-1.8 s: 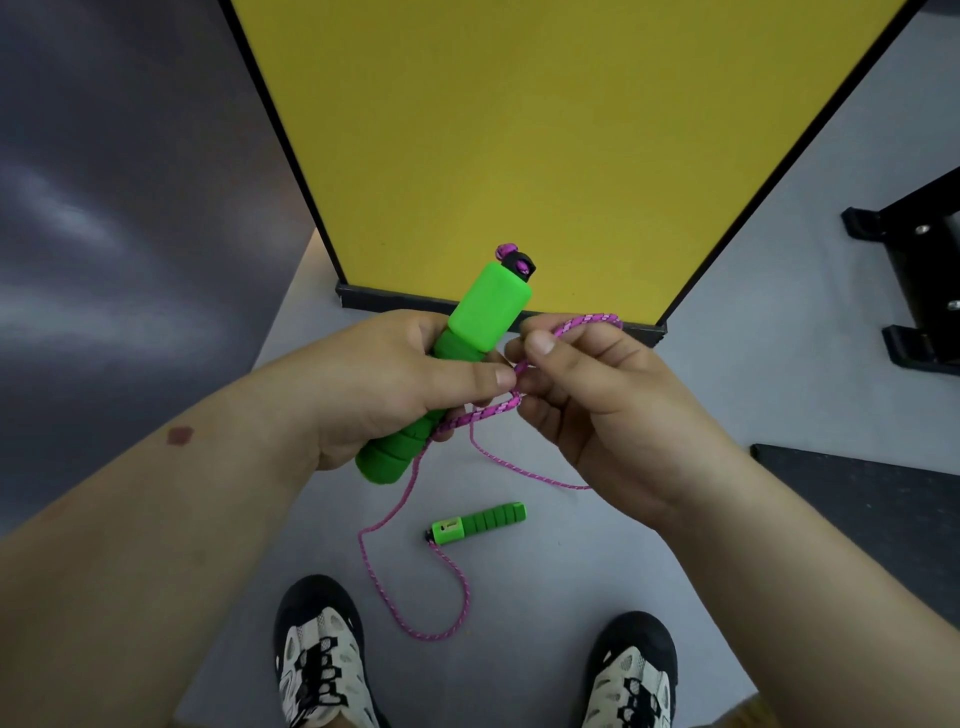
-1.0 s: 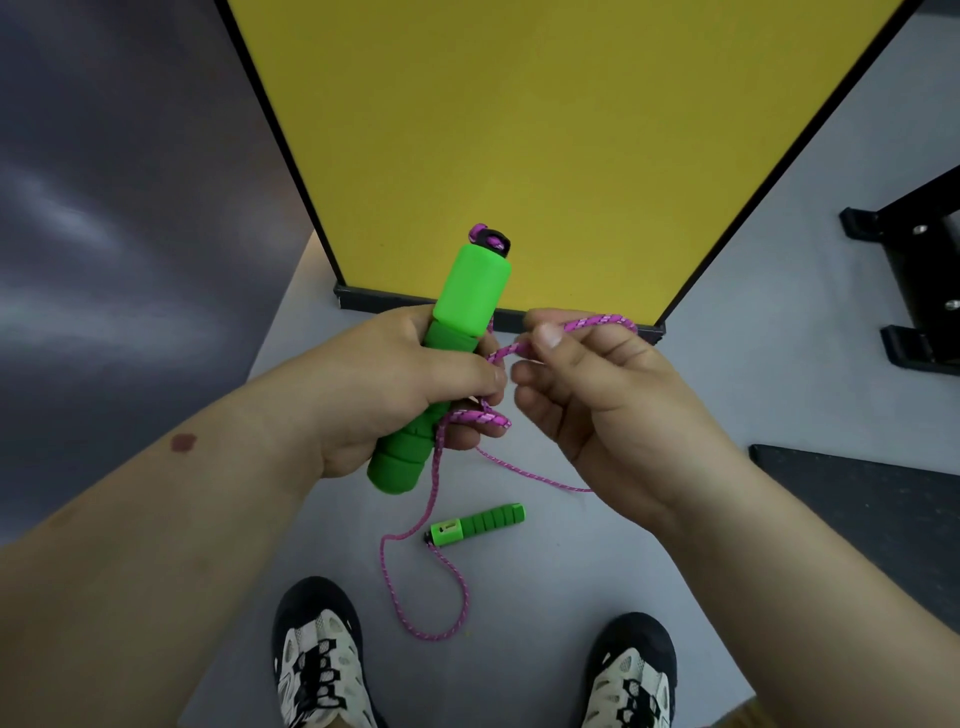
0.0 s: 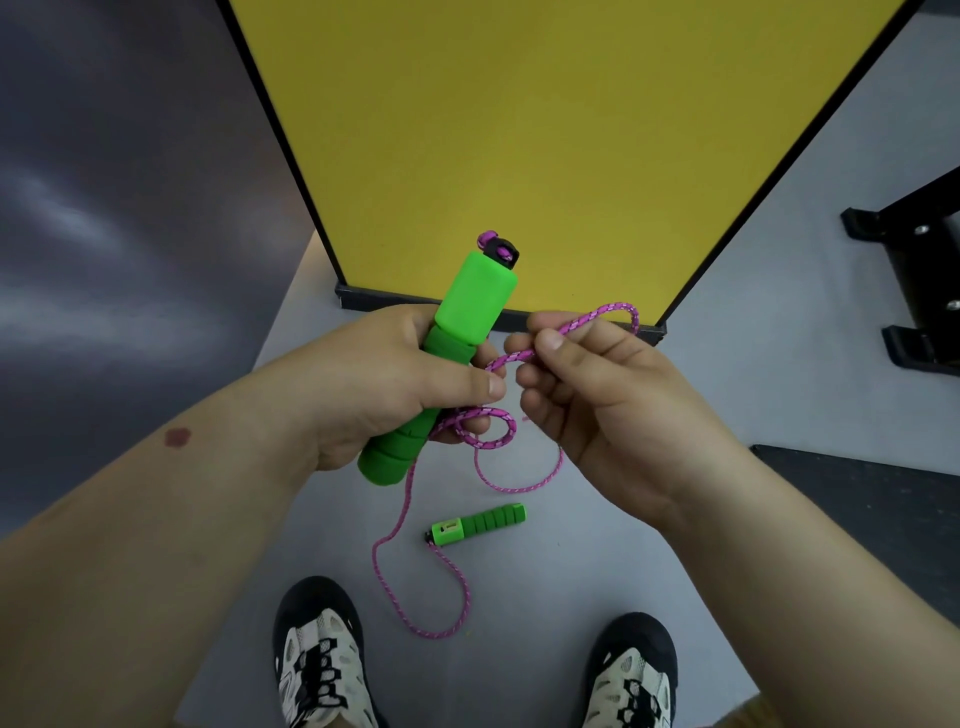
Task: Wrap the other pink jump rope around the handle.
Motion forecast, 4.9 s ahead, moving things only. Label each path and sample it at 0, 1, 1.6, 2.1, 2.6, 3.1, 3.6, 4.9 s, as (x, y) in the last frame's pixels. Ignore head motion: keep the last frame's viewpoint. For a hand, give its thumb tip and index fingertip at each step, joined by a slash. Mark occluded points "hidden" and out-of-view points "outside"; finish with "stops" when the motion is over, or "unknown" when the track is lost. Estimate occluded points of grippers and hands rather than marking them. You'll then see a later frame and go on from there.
pink jump rope with green handles: (451, 345) (458, 360) (460, 360) (465, 363) (455, 342) stops
left hand: (505, 390)/(496, 371) (504, 406)/(505, 396) (513, 416)/(501, 398) (517, 402)/(514, 401) (510, 375)/(503, 385) stops
right hand: (540, 340)/(531, 325) (576, 309)/(569, 322) (567, 317)/(556, 319) (518, 358)/(498, 358) (544, 334)/(535, 330) (579, 312)/(565, 306) (589, 302)/(579, 303) (537, 337)/(528, 334)

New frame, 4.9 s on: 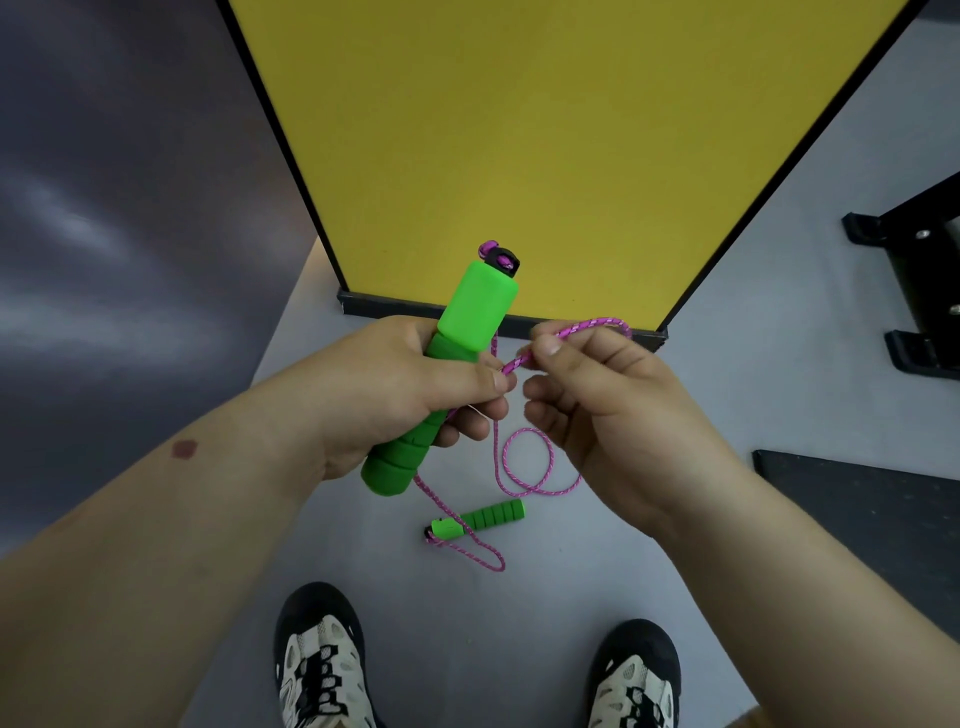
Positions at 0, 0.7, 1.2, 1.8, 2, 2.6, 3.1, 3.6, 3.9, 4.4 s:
right hand: (537, 344)/(528, 341) (540, 344)/(534, 342) (536, 350)/(524, 343) (545, 341)/(533, 337) (584, 311)/(572, 318) (588, 306)/(568, 313) (596, 305)/(585, 309) (581, 314)/(571, 311) (537, 348)/(524, 343) (559, 329)/(549, 325)

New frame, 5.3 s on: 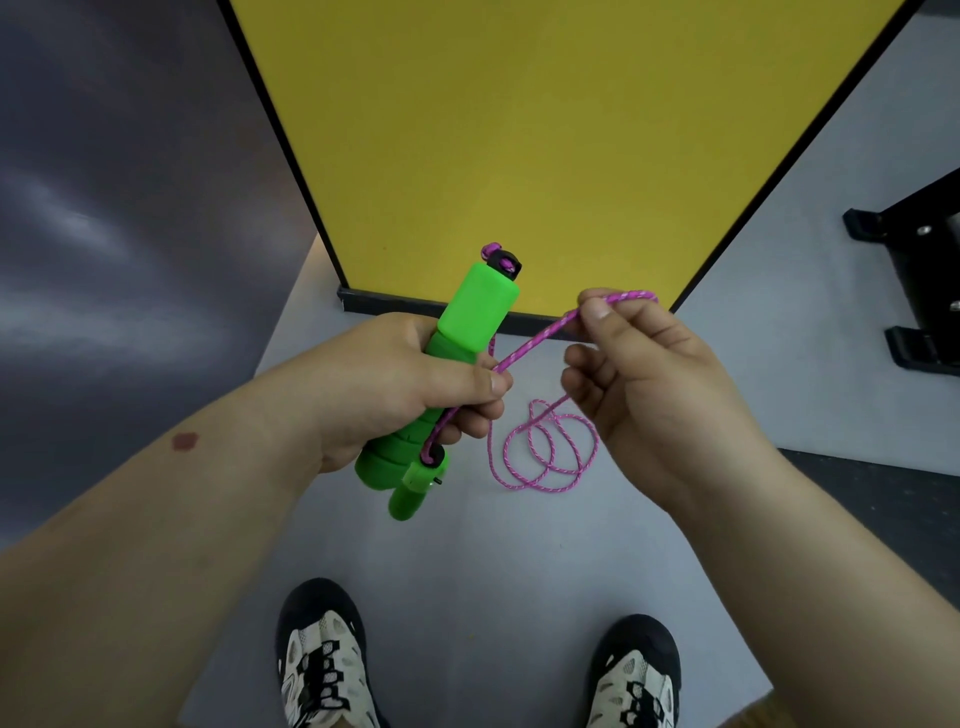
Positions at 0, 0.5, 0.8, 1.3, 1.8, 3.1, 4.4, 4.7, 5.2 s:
pink jump rope with green handles: (451, 350) (455, 350) (456, 350) (449, 353) (435, 347) (470, 358) (475, 359) (458, 338) (425, 343)
left hand: (506, 387)/(501, 391) (510, 388)/(504, 390) (507, 387)/(502, 386) (505, 401)/(495, 387) (482, 397)/(494, 345) (414, 376)/(449, 325) (422, 374)/(436, 337) (409, 358)/(418, 329) (380, 367)/(395, 325)
right hand: (584, 306)/(577, 308) (542, 340)/(533, 333) (567, 320)/(558, 319) (547, 328)/(536, 338) (558, 234)/(555, 242) (541, 316)/(497, 295) (522, 284)/(497, 320) (558, 338)/(510, 320) (455, 399)/(482, 409)

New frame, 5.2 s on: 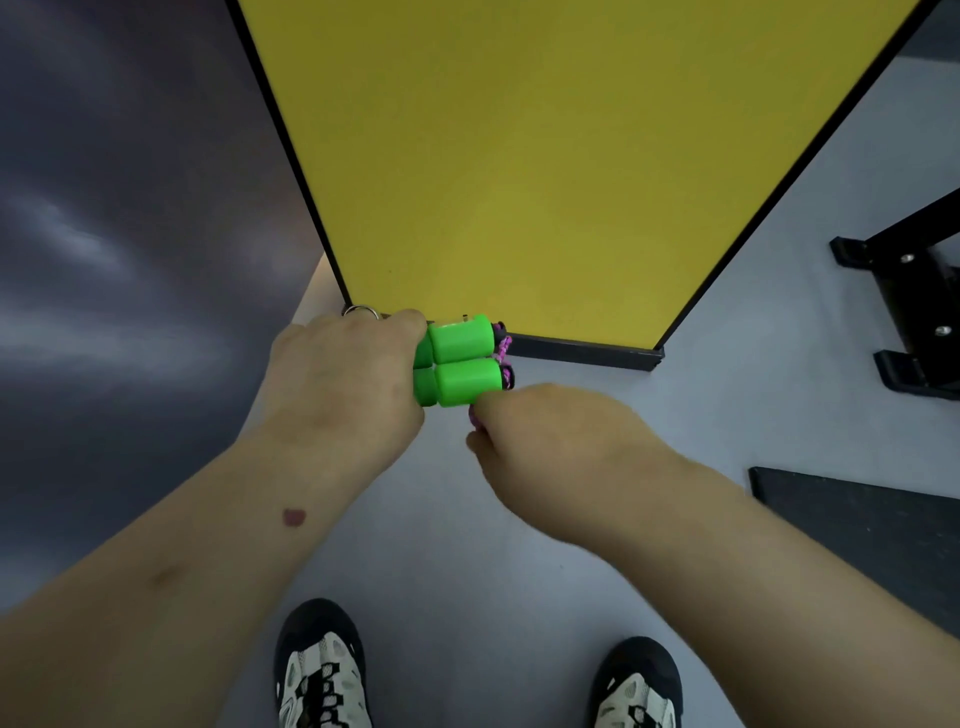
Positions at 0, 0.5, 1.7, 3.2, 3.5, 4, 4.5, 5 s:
pink jump rope with green handles: (437, 366) (474, 393) (450, 376) (450, 364) (470, 373) (468, 362) (450, 357) (475, 383)
left hand: (392, 389)/(407, 348) (437, 400)/(444, 369) (404, 388)/(427, 349) (406, 374)/(417, 351) (426, 374)/(440, 353) (421, 375)/(426, 353) (406, 374)/(409, 347) (407, 400)/(437, 360)
right hand: (466, 420)/(491, 430) (502, 314)/(500, 333) (514, 351)/(484, 359) (508, 361)/(473, 364) (496, 303)/(488, 299) (544, 372)/(528, 389) (459, 421)/(485, 454) (497, 339)/(482, 338)

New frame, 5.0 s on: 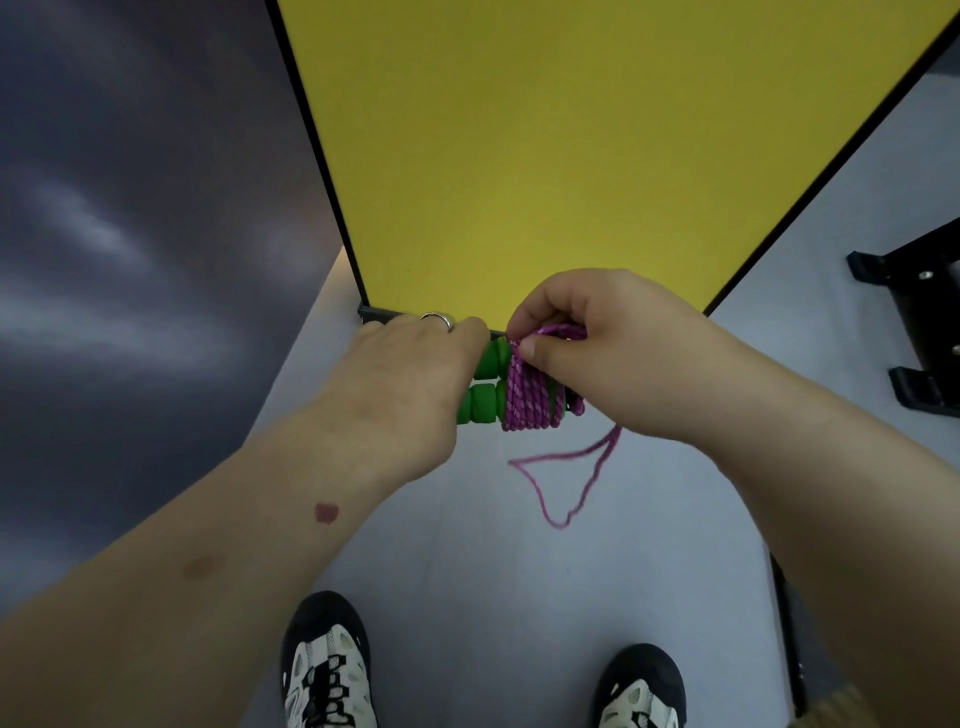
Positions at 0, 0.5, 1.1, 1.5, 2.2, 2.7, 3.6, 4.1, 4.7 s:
pink jump rope with green handles: (499, 381) (507, 384) (511, 350) (497, 358) (529, 364) (498, 350) (520, 331) (497, 251) (443, 245)
left hand: (430, 396)/(462, 358) (448, 393)/(486, 357) (461, 371)/(444, 346) (454, 380)/(446, 350) (511, 402)/(481, 358) (458, 390)/(448, 334) (470, 406)/(493, 354) (528, 299)/(491, 279) (518, 275)/(475, 281)
right hand: (524, 338)/(509, 337) (525, 318)/(532, 330) (500, 414)/(497, 454) (519, 354)/(553, 387) (574, 375)/(575, 384) (487, 403)/(487, 446) (542, 340)/(535, 342) (460, 392)/(483, 401) (448, 390)/(465, 366)

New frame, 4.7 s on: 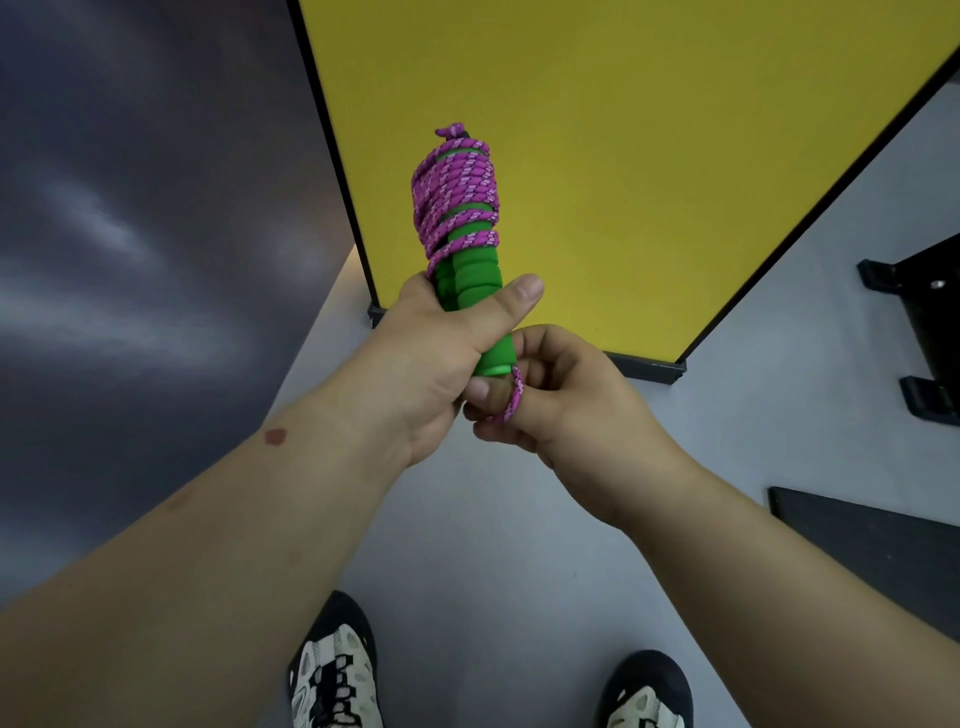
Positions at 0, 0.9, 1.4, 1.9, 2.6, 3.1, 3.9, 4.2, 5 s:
pink jump rope with green handles: (466, 248) (445, 249) (448, 255) (461, 275) (494, 320) (490, 348) (526, 379) (529, 350) (466, 142)
left hand: (542, 278)/(495, 283) (518, 314)/(447, 254) (516, 322)/(456, 262) (510, 319)/(465, 289) (521, 270)/(484, 268) (534, 314)/(504, 289) (539, 307)/(510, 297) (520, 277)/(534, 274) (445, 30)/outside
right hand: (469, 391)/(485, 368) (507, 361)/(490, 351) (521, 343)/(518, 327) (498, 365)/(499, 348) (511, 429)/(480, 385) (512, 300)/(499, 277) (565, 242)/(548, 250) (555, 240)/(541, 253) outside

